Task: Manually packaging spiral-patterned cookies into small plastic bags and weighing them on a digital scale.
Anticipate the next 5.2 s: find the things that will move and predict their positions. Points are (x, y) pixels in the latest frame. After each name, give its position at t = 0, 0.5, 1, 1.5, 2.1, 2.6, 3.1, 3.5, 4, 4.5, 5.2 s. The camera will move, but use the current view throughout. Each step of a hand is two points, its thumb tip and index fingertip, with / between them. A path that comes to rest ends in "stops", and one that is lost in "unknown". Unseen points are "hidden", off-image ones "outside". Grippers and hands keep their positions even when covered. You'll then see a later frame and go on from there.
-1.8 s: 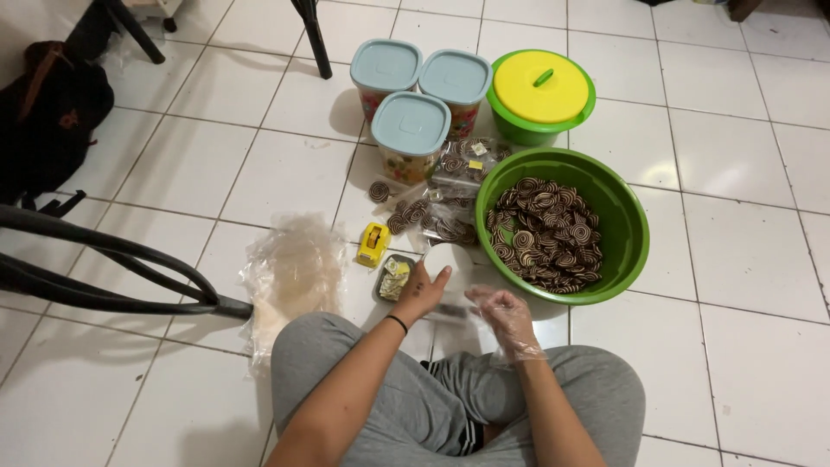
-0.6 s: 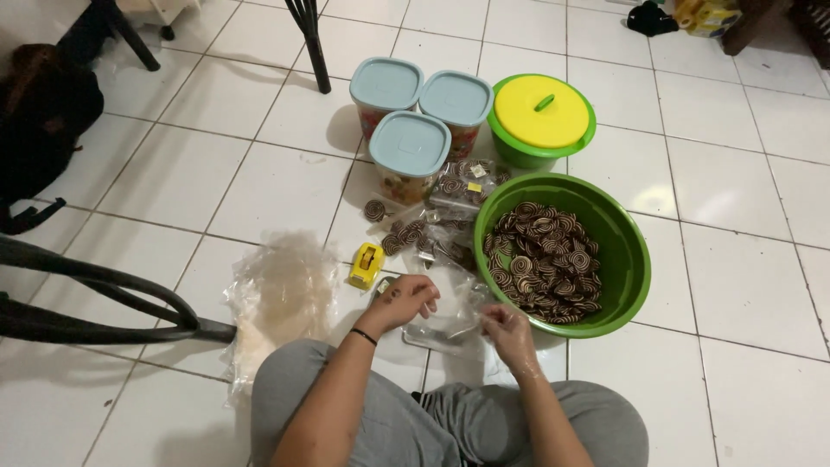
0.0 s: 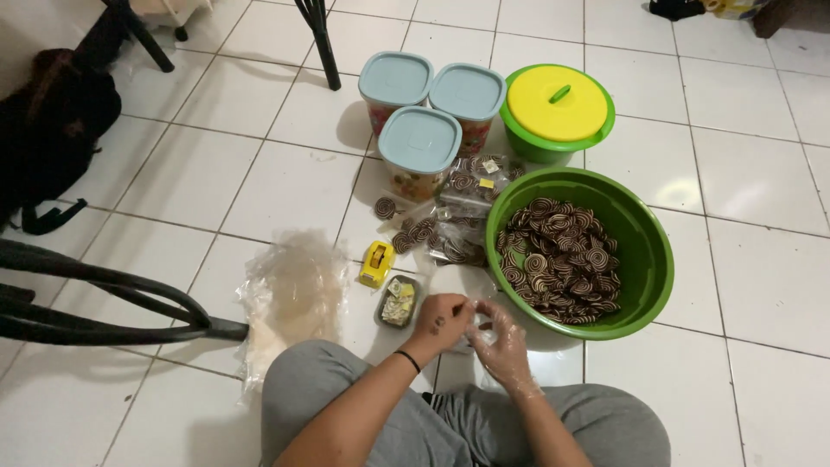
small clear plastic bag: (469, 331) (469, 334) (457, 325) (469, 298) (467, 289) (463, 270) (484, 293) (480, 301) (472, 310) (471, 313) (469, 318)
left hand: (470, 309)/(467, 316) (476, 307)/(457, 333) (456, 306)/(444, 325) (471, 306)/(467, 311) (480, 320)/(468, 330) (491, 338)/(474, 350) (497, 366)/(489, 362) (472, 281)/(458, 263) (457, 279)/(462, 291) (455, 275)/(465, 287) (445, 276)/(456, 286)
right hand: (468, 329)/(478, 303) (475, 324)/(470, 314) (473, 326)/(474, 317) (472, 323)/(481, 285) (480, 299)/(471, 287) (501, 293)/(486, 276) (508, 292)/(483, 285) (505, 286)/(468, 271) (470, 314)/(457, 287) (478, 311)/(464, 288) (466, 339)/(464, 286)

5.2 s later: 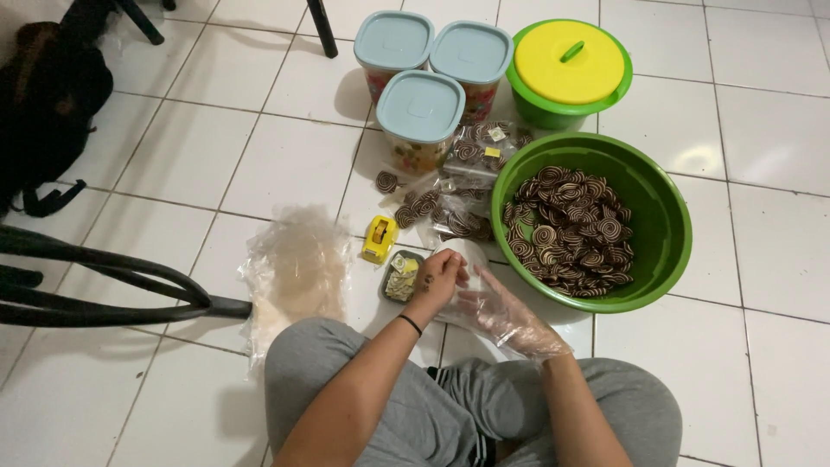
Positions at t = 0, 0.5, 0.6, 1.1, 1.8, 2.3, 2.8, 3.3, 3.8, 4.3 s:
small clear plastic bag: (480, 298) (473, 295) (472, 292) (470, 289) (493, 323) (485, 283) stops
handful of spiral cookies: hidden hidden hidden hidden hidden hidden hidden hidden (520, 249) (495, 256)
left hand: (455, 256)/(466, 266) (452, 257)/(463, 267) (453, 258)/(463, 270) (457, 264)/(461, 268) (496, 294)/(486, 310) (463, 257)/(460, 275) (468, 254)/(466, 268) (467, 258)/(466, 268) stops
right hand: (476, 321)/(475, 266) (487, 320)/(469, 297) (488, 325)/(481, 280) (495, 333)/(497, 272) (477, 336)/(493, 328) (529, 259)/(526, 250) (533, 283)/(552, 257) (554, 254)/(550, 265) (512, 265)/(502, 252) (484, 272)/(482, 248)

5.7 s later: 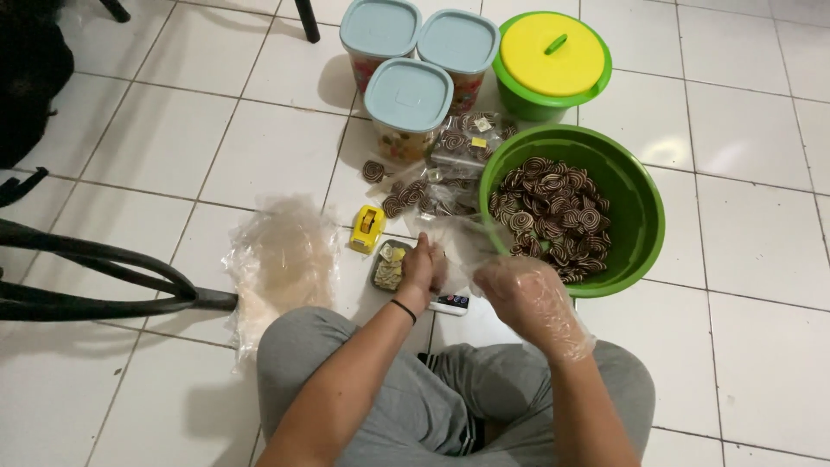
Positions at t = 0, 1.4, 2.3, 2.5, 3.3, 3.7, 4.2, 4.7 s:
small clear plastic bag: (456, 253) (462, 249) (473, 252) (473, 251) (466, 255) (466, 254) (471, 243) (480, 239)
handful of spiral cookies: hidden hidden (539, 254) (543, 259) (499, 240) (504, 234) (453, 243) hidden
left hand: (429, 234)/(440, 251) (423, 241)/(435, 256) (432, 236)/(445, 253) (429, 238)/(442, 255) (430, 231)/(440, 248) (438, 231)/(447, 247) (436, 229)/(440, 232) (458, 239)/(451, 230)
right hand: (482, 279)/(486, 281) (503, 273)/(508, 234) (530, 266)/(529, 248) (542, 270)/(534, 255) (504, 263)/(478, 235) (495, 254)/(478, 225) (524, 245)/(532, 222) (496, 249)/(510, 220)

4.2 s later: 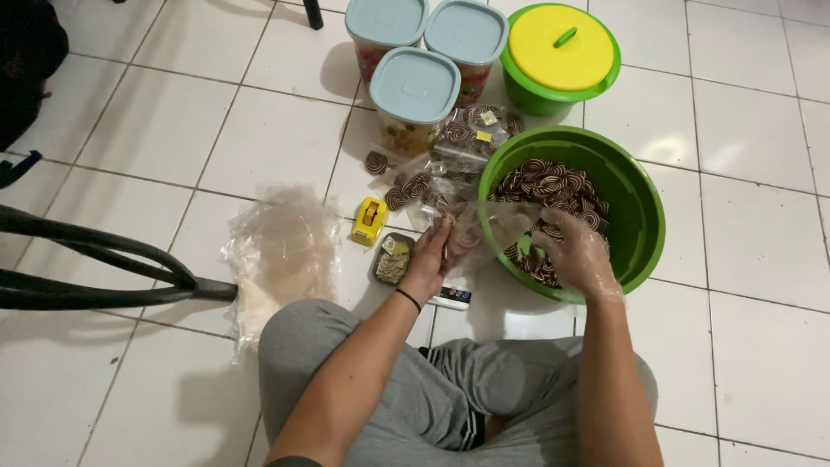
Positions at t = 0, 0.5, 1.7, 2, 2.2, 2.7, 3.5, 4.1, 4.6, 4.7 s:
small clear plastic bag: (480, 237) (490, 233) (521, 217) (527, 212) (525, 217) (525, 219) (481, 220) (459, 216) stops
left hand: (445, 223)/(449, 226) (468, 233)/(460, 224) (515, 220)/(501, 218) (513, 226)/(506, 216) (514, 231)/(514, 223) (521, 226)/(519, 221) (456, 222)/(464, 219) (430, 210)/(420, 194) (426, 223)/(431, 223) (417, 229)/(415, 228)
right hand: (536, 240)/(544, 217) (507, 244)/(521, 214) (522, 238)/(529, 228) (520, 241)/(525, 228) (537, 221)/(534, 226) (543, 228)/(547, 225) (510, 237)/(513, 230) (517, 235)/(519, 235) (512, 243)/(513, 242) (509, 244)/(511, 241)

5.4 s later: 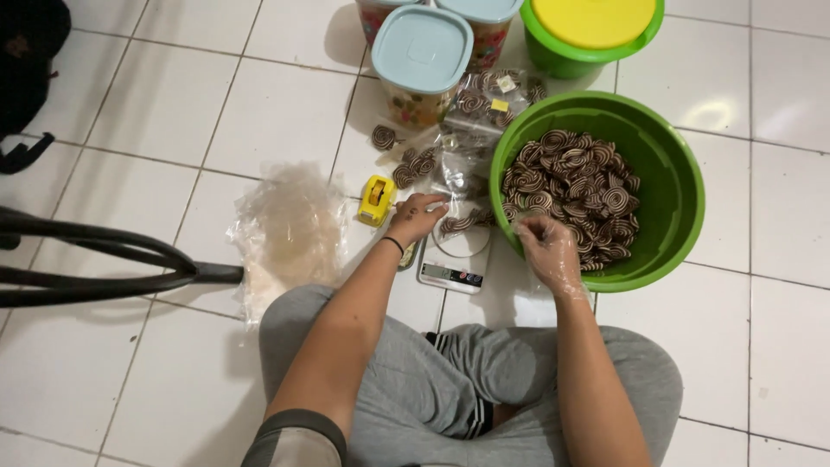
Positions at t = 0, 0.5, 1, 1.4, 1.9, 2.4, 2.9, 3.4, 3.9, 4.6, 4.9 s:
small clear plastic bag: (463, 197) (455, 188) (486, 246) (479, 237) (482, 221) (481, 232) (473, 216) stops
left hand: (448, 204)/(444, 198) (450, 196)/(453, 178) (448, 240)/(474, 191) (448, 218)/(470, 215) (445, 195)/(438, 192) (446, 177)/(466, 195) (421, 178)/(439, 196) stops
right hand: (517, 232)/(518, 226) (516, 229)/(519, 225) (520, 228)/(514, 204) (532, 232)/(516, 229) (513, 244)/(508, 230) (511, 253)/(502, 237) (543, 211)/(550, 194) (537, 240)/(532, 235) (540, 227)/(542, 229) (559, 197)/(563, 191) (566, 225)/(557, 223)

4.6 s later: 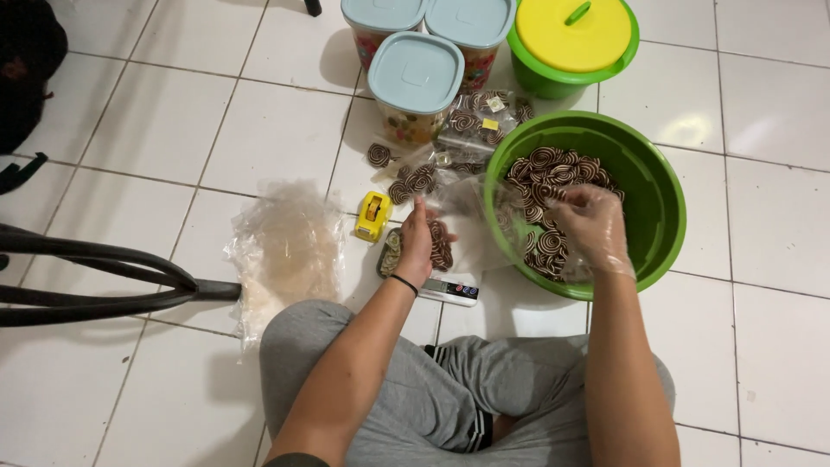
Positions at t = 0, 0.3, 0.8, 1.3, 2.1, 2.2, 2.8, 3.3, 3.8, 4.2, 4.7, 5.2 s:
small clear plastic bag: (469, 231) (471, 229) (473, 230) (473, 231) (473, 228) (473, 227) (460, 204) (457, 227) (460, 229) (460, 229) (457, 229) (443, 214)
handful of spiral cookies: hidden hidden hidden hidden (523, 202) (506, 203) hidden hidden hidden hidden hidden hidden
left hand: (416, 198)/(434, 217) (415, 198)/(433, 216) (420, 198)/(439, 215) (418, 198)/(436, 217) (422, 197)/(438, 217) (423, 195)/(441, 216) (409, 195)/(431, 202) (417, 231)/(423, 237) (430, 215)/(429, 215) (415, 220)/(405, 223) (422, 221)/(415, 223) (403, 213)/(393, 216)
right hand: (549, 210)/(553, 205) (556, 237)/(548, 235) (528, 232)/(531, 238) (536, 231)/(537, 240) (535, 194)/(543, 187) (516, 197)/(520, 191) (483, 249)/(504, 191) (488, 213)/(495, 205) (498, 265)/(497, 261) (493, 303)/(491, 295) (461, 263)/(482, 258) (456, 238)/(457, 235)

